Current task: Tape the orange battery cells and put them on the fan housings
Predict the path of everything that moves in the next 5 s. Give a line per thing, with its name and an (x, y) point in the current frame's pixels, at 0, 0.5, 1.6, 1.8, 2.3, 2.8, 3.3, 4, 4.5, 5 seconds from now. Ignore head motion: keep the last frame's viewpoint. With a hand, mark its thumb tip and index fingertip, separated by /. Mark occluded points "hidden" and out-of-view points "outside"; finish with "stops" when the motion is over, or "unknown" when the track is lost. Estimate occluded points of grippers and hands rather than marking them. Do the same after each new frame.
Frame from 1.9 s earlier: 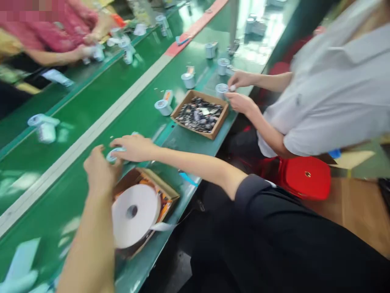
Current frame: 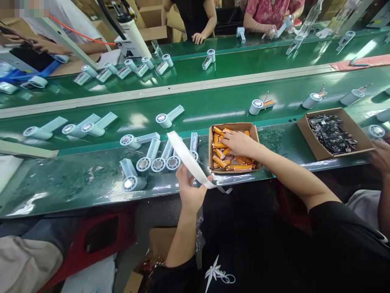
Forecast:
white tape roll: (188, 160) (203, 156) (216, 150) (214, 148) (231, 146) stops
light blue fan housing: (168, 118) (168, 118) (168, 118) (168, 118) (168, 118) (206, 110) (215, 113) (219, 108) (222, 108) (228, 103)
orange battery cell: hidden (264, 135) (271, 150) (280, 148) (312, 119) (298, 106) (220, 104) hidden hidden hidden
left hand: (209, 174)/(189, 159) (211, 177)/(202, 158) (212, 169)/(229, 157) (218, 168)/(229, 156) (231, 174)/(232, 147) (201, 119)/(204, 117) (212, 111)/(214, 112) (218, 109)/(220, 109) (221, 109)/(222, 109) (226, 105)/(229, 100)
right hand: (226, 150)/(222, 141) (259, 127)/(256, 129) (272, 159)/(266, 137) (255, 156)/(251, 138) (317, 115)/(326, 109) (288, 118)/(313, 102) (219, 112)/(217, 106) (220, 120)/(221, 116) (225, 121)/(224, 116) (228, 118)/(228, 112)

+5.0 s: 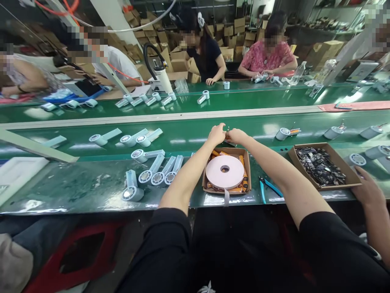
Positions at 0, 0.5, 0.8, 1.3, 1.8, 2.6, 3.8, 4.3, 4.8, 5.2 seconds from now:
white tape roll: (225, 171) (227, 170) (208, 161) (188, 172) (195, 173) (207, 174) (227, 183) (230, 170) stops
light blue fan housing: (225, 132) (226, 137) (249, 134) stops
light blue fan housing: (191, 163) (191, 163) (191, 163) (191, 163) (191, 163) (191, 163) (191, 163) (193, 169) (211, 132) (221, 139)
orange battery cell: hidden hidden hidden hidden (232, 151) (254, 175) (264, 166) (302, 170) (279, 148) (232, 134)
left hand: (224, 133)/(227, 128) (221, 191)/(226, 173) (214, 185)/(208, 163) (200, 187)/(189, 168) unknown
right hand: (225, 144)/(227, 138) (231, 141)/(230, 138) (231, 184)/(230, 188) (225, 163)/(224, 160) (233, 148)/(228, 144) (260, 162)/(242, 156) (265, 168)/(265, 157) (302, 173)/(319, 163) (279, 151)/(291, 139) (231, 138)/(228, 130)

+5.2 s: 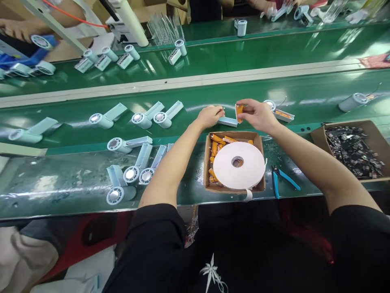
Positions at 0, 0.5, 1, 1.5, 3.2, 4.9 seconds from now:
white tape roll: (238, 164) (238, 164) (235, 163) (175, 176) (227, 182) (234, 168)
light blue fan housing: (223, 119) (224, 119) (273, 115) stops
orange battery cell: (239, 113) (262, 118) (294, 125) stops
left hand: (222, 113)/(222, 117) (225, 107)/(226, 113) (232, 190)/(238, 166) (193, 194)/(175, 178) (232, 214)/(236, 189) (227, 157)/(232, 141)
right hand: (237, 118)/(234, 105) (228, 126)/(224, 121) (296, 173)/(290, 173) (224, 170)/(229, 167) unknown

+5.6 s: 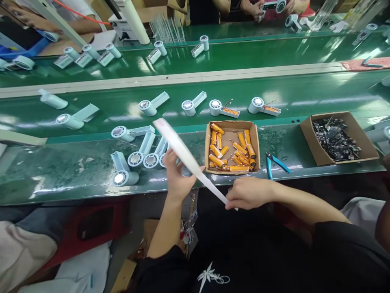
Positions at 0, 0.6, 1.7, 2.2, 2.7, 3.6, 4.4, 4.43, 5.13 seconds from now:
white tape roll: (179, 149) (197, 151) (210, 150) (232, 158) (233, 156) (233, 156) (233, 156) (234, 157) (194, 145)
light blue fan housing: (192, 105) (192, 105) (192, 105) (192, 105) (213, 111) (217, 111) (224, 110) (247, 106) (247, 106)
orange battery cell: hidden (210, 133) (349, 141) (328, 117) (308, 70) (219, 110) (246, 113) stops
left hand: (204, 170)/(182, 149) (203, 172)/(196, 156) (228, 166)/(221, 151) (235, 143)/(235, 135) (211, 118)/(212, 118) (216, 105)/(218, 107) (242, 138)/(244, 125) (239, 150)/(243, 134) (202, 169)/(195, 148)
right hand: (224, 210)/(235, 211) (218, 123)/(215, 125) (263, 140)/(259, 128) (312, 123)/(323, 108) (287, 105)/(300, 81) (223, 117)/(218, 115) (240, 116)/(236, 113) (243, 116)/(239, 113) (237, 212)/(239, 205)

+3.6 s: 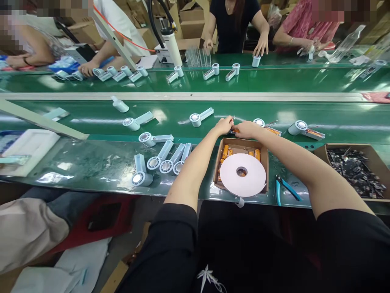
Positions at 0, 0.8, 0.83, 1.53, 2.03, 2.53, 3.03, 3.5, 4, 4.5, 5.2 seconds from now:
white tape roll: (243, 173) (243, 173) (242, 174) (207, 157) (211, 167) (221, 168) (225, 168) (231, 167) (239, 177) stops
light blue fan housing: (232, 129) (239, 130) (261, 130) stops
light blue fan housing: (199, 118) (199, 118) (199, 118) (199, 118) (199, 118) (199, 118) (199, 118) (199, 118) (199, 118) (231, 129) (234, 128)
orange battery cell: (235, 130) (260, 139) stops
orange battery cell: hidden hidden hidden hidden hidden hidden (272, 184) (304, 169) (323, 153) (266, 133) (238, 131)
left hand: (231, 122)/(233, 123) (253, 157)/(256, 145) (249, 168)/(254, 153) (210, 181)/(208, 161) (209, 187)/(213, 173) (213, 187)/(223, 174) (212, 185)/(228, 174) (245, 188)/(237, 170) (241, 126)/(238, 124) (228, 133)/(229, 131) (234, 121)/(236, 123)
right hand: (237, 134)/(232, 131) (253, 135)/(250, 131) (256, 136)/(252, 132) (240, 233)/(243, 225) (240, 167)/(239, 158) (247, 157)/(242, 154) (254, 176)/(255, 164) (285, 160)/(288, 139) (307, 148)/(329, 129) (261, 142)/(272, 125) (235, 137)/(235, 131)

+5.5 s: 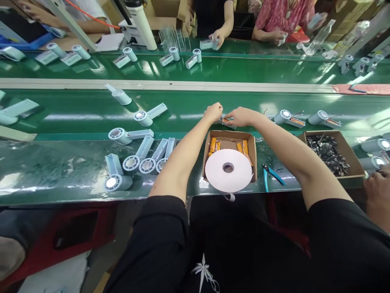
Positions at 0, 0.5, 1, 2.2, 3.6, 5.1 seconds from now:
white tape roll: (228, 169) (228, 170) (185, 151) (209, 155) (236, 164) (236, 164)
light blue fan housing: (165, 160) (165, 160) (165, 160) (165, 160) (223, 113) (224, 121)
orange battery cell: (229, 120) (254, 108) stops
orange battery cell: hidden hidden hidden (268, 151) (271, 114) (227, 123)
left hand: (221, 109)/(222, 108) (219, 195)/(229, 173) (203, 174)/(195, 156) (224, 179)/(218, 161) (219, 121)/(217, 120) (223, 112)/(224, 113)
right hand: (226, 124)/(224, 122) (269, 163)/(264, 161) (227, 207)/(232, 206) (246, 154)/(258, 134) (267, 121)/(276, 102) (228, 125)/(223, 122)

